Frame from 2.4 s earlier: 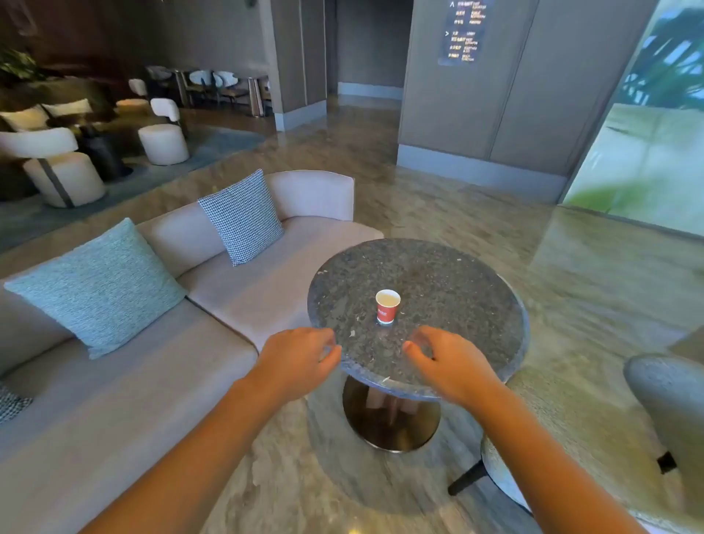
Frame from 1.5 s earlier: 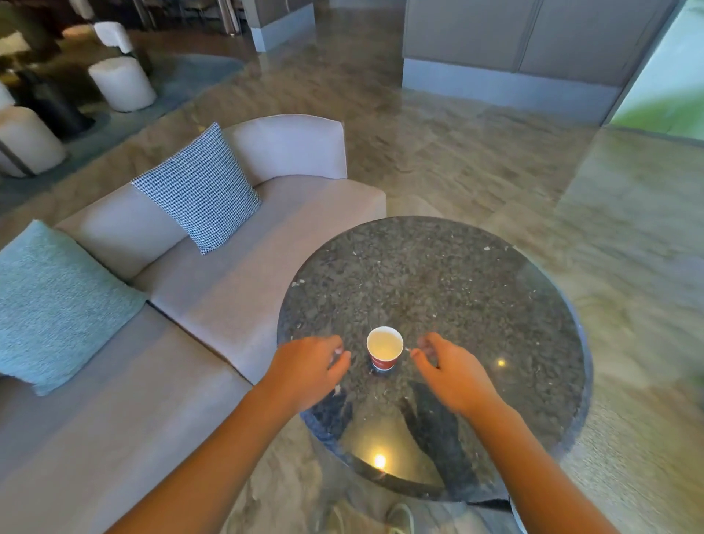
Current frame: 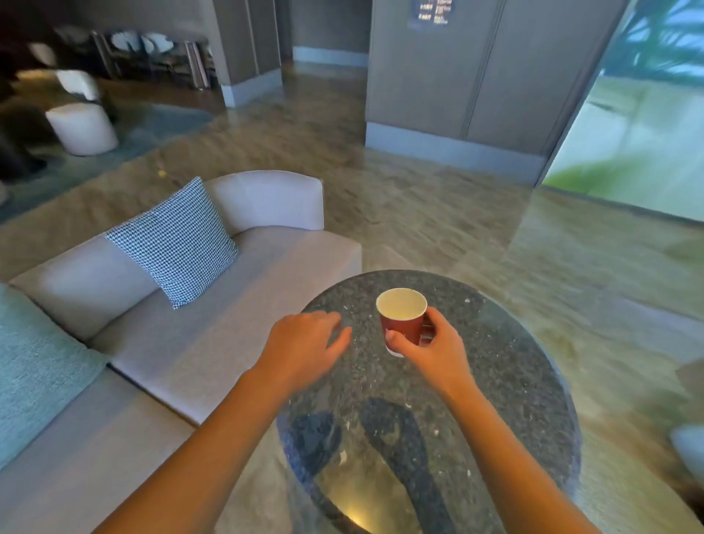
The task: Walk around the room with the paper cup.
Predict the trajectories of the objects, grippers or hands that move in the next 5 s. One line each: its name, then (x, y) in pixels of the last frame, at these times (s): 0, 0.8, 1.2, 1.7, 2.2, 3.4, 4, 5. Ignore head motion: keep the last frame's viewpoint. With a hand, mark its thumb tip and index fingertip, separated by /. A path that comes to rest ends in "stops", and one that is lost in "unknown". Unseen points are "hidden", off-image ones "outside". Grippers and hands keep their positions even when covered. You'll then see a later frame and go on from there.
red paper cup: (401, 319) (257, 310) outside hidden hidden hidden hidden hidden
left hand: (350, 326)/(334, 337) (193, 347)/(187, 351) outside unknown
right hand: (387, 335)/(405, 311) (242, 334)/(254, 301) outside unknown

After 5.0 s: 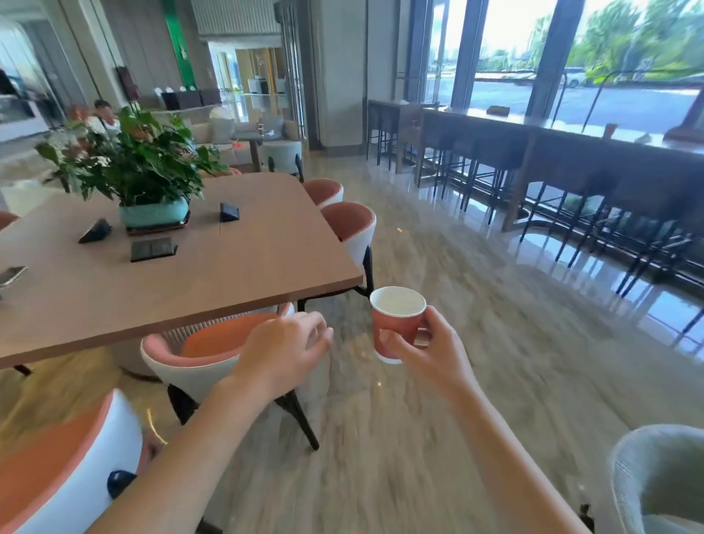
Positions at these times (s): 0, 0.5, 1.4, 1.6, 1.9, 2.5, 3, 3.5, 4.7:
red paper cup: (397, 323) (463, 237) (585, 194) (618, 187) outside outside outside outside hidden
left hand: (330, 326)/(323, 336) (419, 232)/(412, 239) (550, 187)/(543, 192) (585, 186)/(579, 190) (690, 191)/(684, 197) outside outside outside unknown
right hand: (386, 337)/(396, 318) (452, 243)/(463, 236) (574, 197)/(586, 193) (605, 189)/(619, 188) (703, 200)/outside outside outside outside unknown

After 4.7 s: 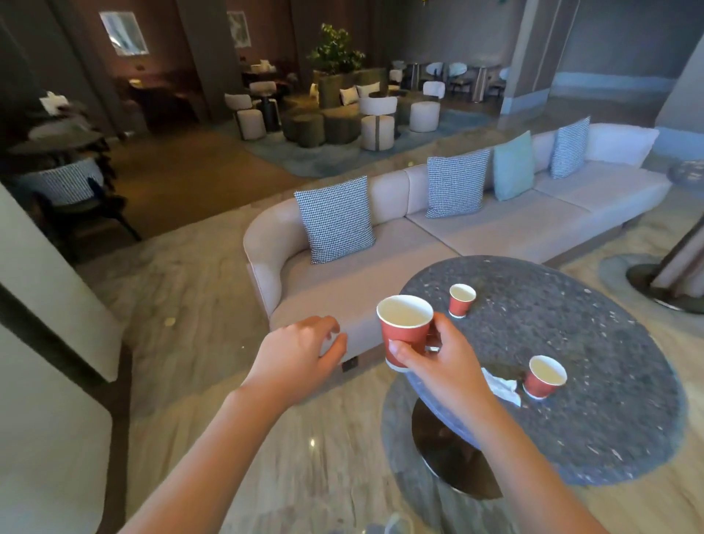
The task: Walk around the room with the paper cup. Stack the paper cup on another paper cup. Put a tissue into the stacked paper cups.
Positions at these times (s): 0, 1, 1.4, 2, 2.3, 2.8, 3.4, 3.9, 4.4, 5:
red paper cup: (405, 329) (465, 208) (502, 212) (501, 229) (480, 228) (463, 253) (469, 272) (464, 282) (461, 295) (460, 296)
left hand: (342, 336)/(338, 335) (427, 206)/(423, 213) (470, 206)/(466, 211) (481, 215)/(479, 219) (461, 218)/(459, 223) (447, 233)/(445, 239) (453, 251)/(450, 255) (451, 255)/(448, 260) (447, 257)/(443, 261) (446, 256)/(442, 259)
right hand: (392, 348)/(407, 326) (452, 213)/(472, 204) (487, 213)/(510, 211) (487, 226)/(509, 232) (468, 222)/(485, 233) (453, 250)/(468, 255) (456, 266)/(476, 276) (451, 279)/(472, 287) (442, 291)/(468, 302) (444, 291)/(463, 299)

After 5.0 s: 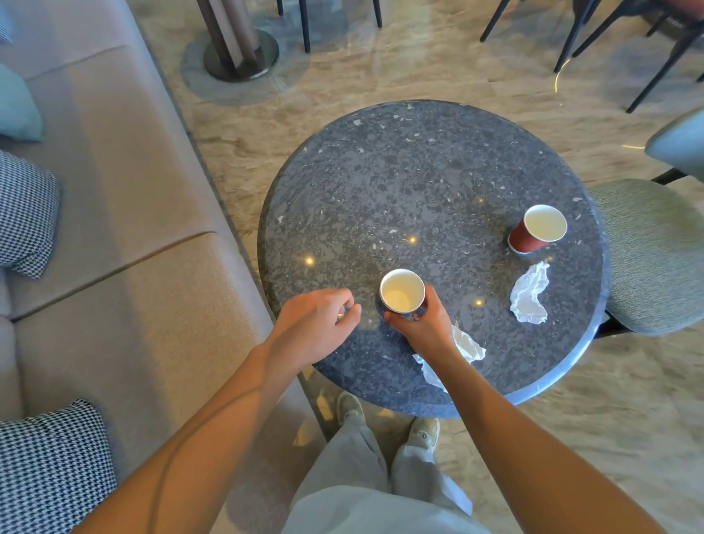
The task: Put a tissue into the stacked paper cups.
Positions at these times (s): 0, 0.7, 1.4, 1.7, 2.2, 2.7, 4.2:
red paper cup: (403, 293) (561, 242) (644, 178) (654, 156) (660, 153) (641, 180) (542, 224)
red paper cup: (400, 309) (557, 262) (636, 203) (653, 178) (667, 173) (648, 200) (558, 235)
red paper cup: (538, 229) (538, 229) (538, 229) (538, 229) (538, 229) (538, 229) (556, 241)
left hand: (358, 303)/(350, 310) (493, 261)/(472, 265) (565, 213)/(529, 213) (580, 194)/(546, 190) (651, 200)/(610, 194) (669, 252)/(604, 245) (591, 273)/(557, 271)
right hand: (385, 316)/(407, 289) (529, 274)/(566, 245) (606, 217)/(643, 184) (636, 191)/(643, 159) (660, 191)/(651, 146) (642, 215)/(631, 171) (564, 254)/(537, 215)

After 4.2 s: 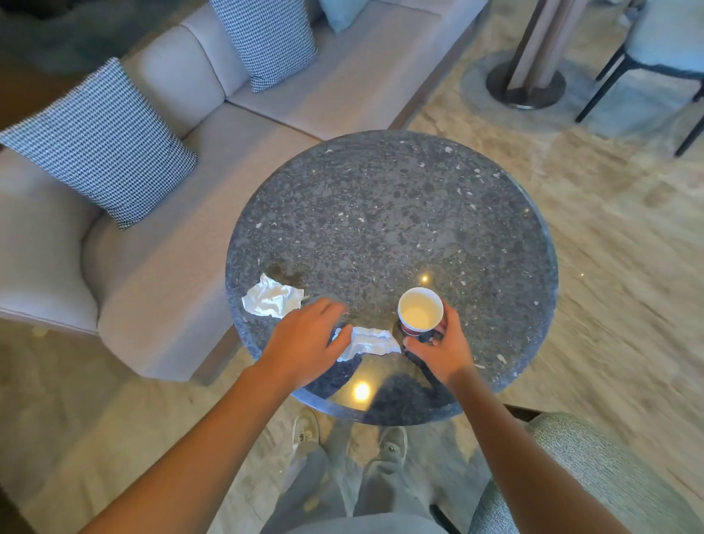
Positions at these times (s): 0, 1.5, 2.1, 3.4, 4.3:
red paper cup: (420, 310) (424, 337) (386, 297) (279, 259) (275, 265)
red paper cup: (417, 328) (420, 357) (384, 316) (281, 281) (274, 284)
red paper cup: (415, 334) (419, 363) (383, 323) (283, 289) (274, 291)
crumpled white tissue: (368, 342) (381, 344) (346, 293) (278, 253) (287, 265)
left hand: (348, 324)/(346, 307) (354, 356)/(367, 344) (334, 303)/(336, 299) (245, 250)/(243, 247) (238, 276)/(233, 278)
right hand: (403, 343)/(430, 304) (397, 360)/(428, 334) (368, 326)/(389, 295) (254, 294)/(293, 254) (257, 294)/(287, 265)

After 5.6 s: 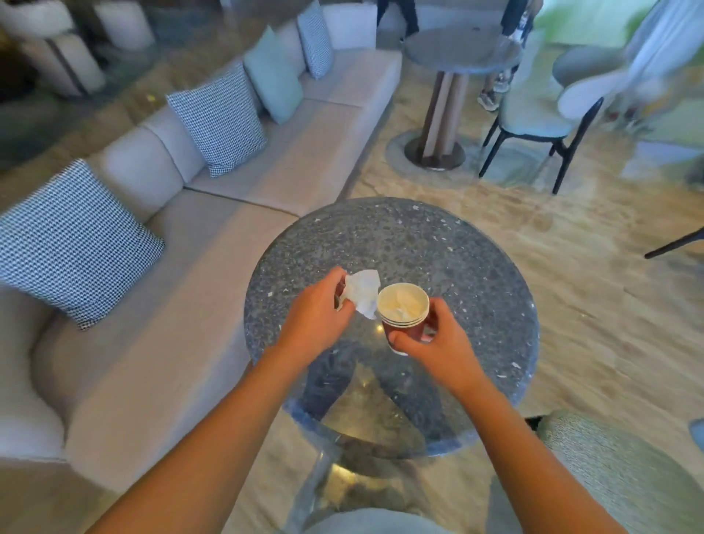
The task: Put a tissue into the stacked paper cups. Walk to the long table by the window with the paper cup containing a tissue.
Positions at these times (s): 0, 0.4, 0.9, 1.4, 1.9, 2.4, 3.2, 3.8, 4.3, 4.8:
red paper cup: (403, 308) (472, 308) (447, 299) (480, 349) outside outside hidden hidden hidden hidden
red paper cup: (403, 325) (470, 323) (444, 309) (467, 364) outside outside hidden hidden hidden hidden
red paper cup: (404, 335) (470, 335) (442, 318) (462, 373) outside outside hidden hidden hidden hidden
crumpled white tissue: (403, 305) (473, 303) hidden hidden hidden hidden hidden hidden hidden hidden
crumpled white tissue: (362, 292) (431, 269) (448, 268) (486, 336) outside outside hidden hidden hidden hidden
left hand: (353, 301)/(347, 290) (424, 283)/(429, 260) (439, 277)/(433, 273) (471, 339)/(479, 330) outside outside unknown
right hand: (387, 336)/(411, 309) (455, 333)/(482, 305) (426, 315)/(454, 297) (443, 360)/(489, 354) outside outside unknown

